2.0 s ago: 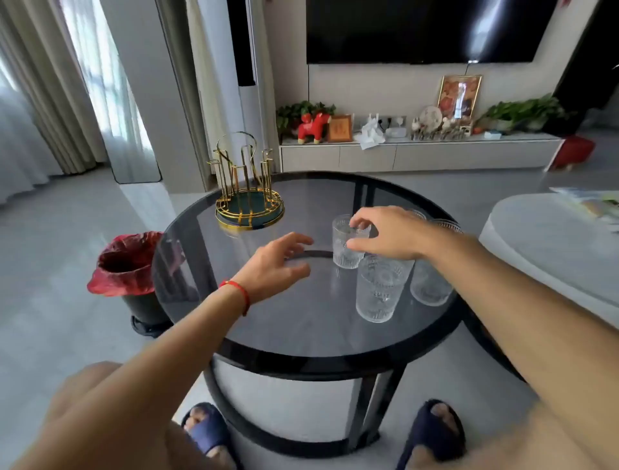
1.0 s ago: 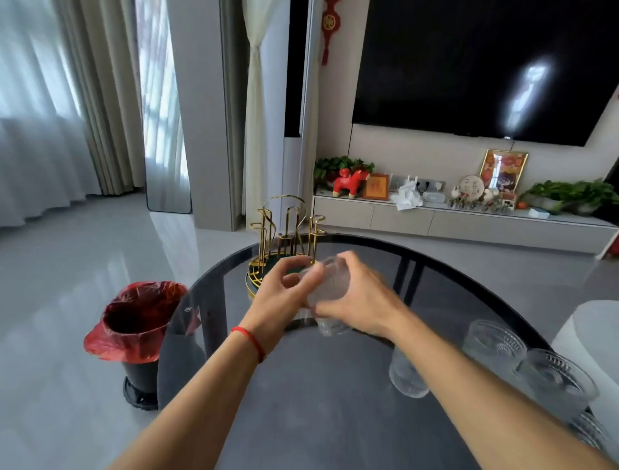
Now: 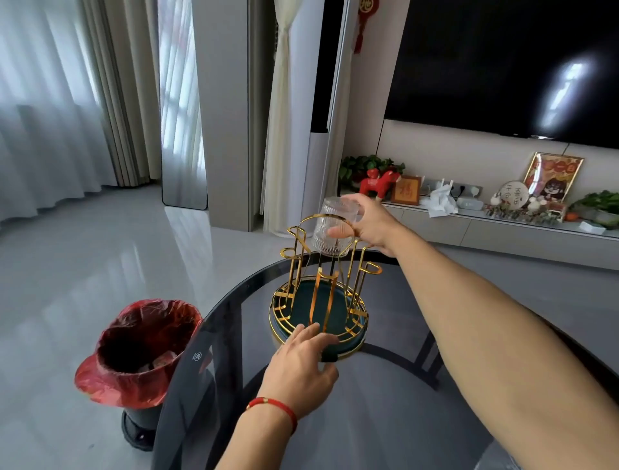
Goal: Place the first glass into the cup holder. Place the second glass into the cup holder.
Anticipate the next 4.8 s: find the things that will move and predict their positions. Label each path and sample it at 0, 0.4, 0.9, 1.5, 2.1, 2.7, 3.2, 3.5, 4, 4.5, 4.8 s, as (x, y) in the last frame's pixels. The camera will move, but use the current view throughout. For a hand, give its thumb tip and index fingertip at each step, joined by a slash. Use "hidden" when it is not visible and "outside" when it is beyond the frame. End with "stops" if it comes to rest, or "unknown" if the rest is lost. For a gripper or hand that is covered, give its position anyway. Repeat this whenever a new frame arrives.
clear ribbed glass: (336, 226) (331, 245) stops
clear ribbed glass: outside outside outside outside (410, 397) (364, 168) (299, 201) (294, 230) (291, 253) stops
left hand: (330, 359)/(340, 329) (328, 367)/(339, 337) (359, 368)/(363, 344) (427, 438)/(429, 431) (435, 381)/(394, 331) (325, 366)/(322, 329) (318, 364)/(319, 333) (323, 364)/(318, 329) (321, 362)/(317, 328) (346, 366)/(341, 336) (413, 432)/(414, 380)
right hand: (327, 235)/(341, 199) (330, 259)/(329, 227) (430, 309)/(420, 302) outside/(477, 431) (392, 420)/(386, 317) (351, 152)/(396, 145) (287, 192)/(323, 177) (282, 229)/(310, 203) (282, 239)/(307, 218) (395, 227)/(406, 253) (491, 359)/(500, 370)

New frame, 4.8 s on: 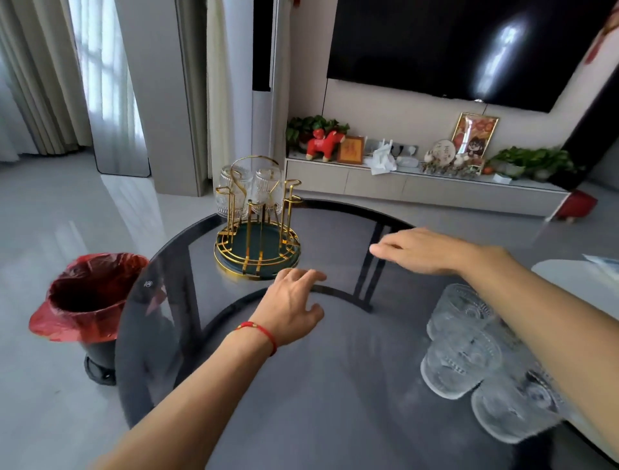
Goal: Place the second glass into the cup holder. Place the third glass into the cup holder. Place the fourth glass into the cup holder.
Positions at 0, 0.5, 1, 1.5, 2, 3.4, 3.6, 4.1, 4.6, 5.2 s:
clear ribbed glass: (457, 311) (457, 311) (370, 288) (319, 274) (320, 158) (290, 193) stops
clear ribbed glass: (459, 361) (459, 361) (459, 361) (459, 361) (459, 361) (459, 361) (459, 361) (454, 366) (412, 343) (314, 283)
left hand: (320, 304)/(323, 273) (334, 326)/(339, 294) (343, 285)/(330, 275) (301, 252)/(295, 244) (277, 287)/(274, 251) (281, 294)/(282, 252) (301, 308)/(301, 261) (320, 323)/(316, 288) (360, 323)/(353, 311) (289, 236)/(302, 251)
right hand: (369, 246)/(383, 260) (436, 314)/(437, 286) (363, 268)/(367, 267) (302, 276)/(310, 254) (310, 156)/(341, 140) (324, 196)/(326, 192) (362, 239)/(357, 245) (423, 363)/(418, 317) (399, 356)/(398, 313) (294, 283)/(309, 241)

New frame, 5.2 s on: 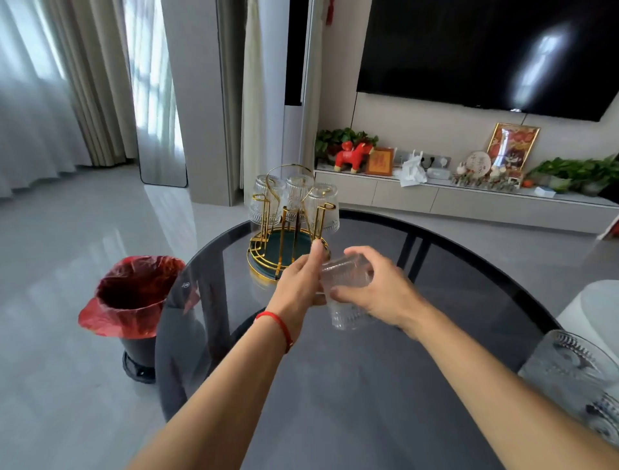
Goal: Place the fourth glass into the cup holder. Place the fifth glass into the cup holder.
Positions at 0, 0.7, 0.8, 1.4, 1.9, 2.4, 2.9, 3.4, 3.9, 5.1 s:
clear ribbed glass: (347, 291) (339, 192) (331, 197) (320, 225) (332, 223) stops
clear ribbed glass: (600, 423) (600, 423) (600, 423) (600, 423) (600, 423) (600, 423) outside (512, 429) (357, 318) (268, 197)
left hand: (323, 243)/(335, 259) (303, 299)/(298, 266) (304, 299)/(299, 266) (306, 297)/(301, 267) (321, 306)/(314, 273) (421, 360)/(429, 319) (451, 416)/(465, 371) (439, 365)/(436, 344) (371, 301)/(352, 253) (285, 303)/(299, 260)
right hand: (327, 290)/(342, 249) (325, 191)/(356, 163) (317, 197)/(347, 167) (309, 227)/(329, 194) (339, 262)/(354, 225) (471, 346)/(459, 334) (552, 419)/(571, 377) (493, 409)/(508, 344) (333, 331)/(350, 284) (256, 196)/(291, 169)

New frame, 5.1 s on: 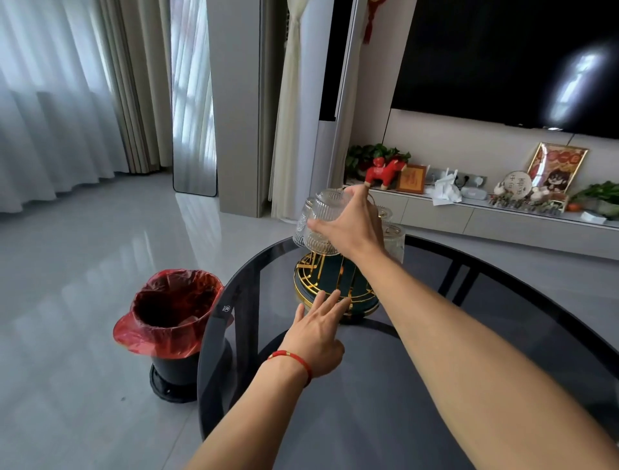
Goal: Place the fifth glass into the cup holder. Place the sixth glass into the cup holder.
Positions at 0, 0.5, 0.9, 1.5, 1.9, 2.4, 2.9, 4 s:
clear ribbed glass: (322, 222) (315, 245) stops
clear ribbed glass: hidden hidden hidden outside (599, 446) (401, 333) (379, 218) (354, 261)
left hand: (333, 339)/(348, 291) (333, 338)/(346, 295) (335, 313)/(349, 287) (456, 399)/(470, 369) (469, 418)/(470, 389) (411, 309)/(369, 279) (343, 279)/(352, 292) (348, 324)/(345, 309)
right hand: (307, 220)/(344, 192) (298, 241)/(344, 207) (321, 239)/(338, 218) outside (569, 438)/(582, 401) (384, 337)/(394, 284) (359, 223)/(399, 181) (341, 247)/(365, 227)

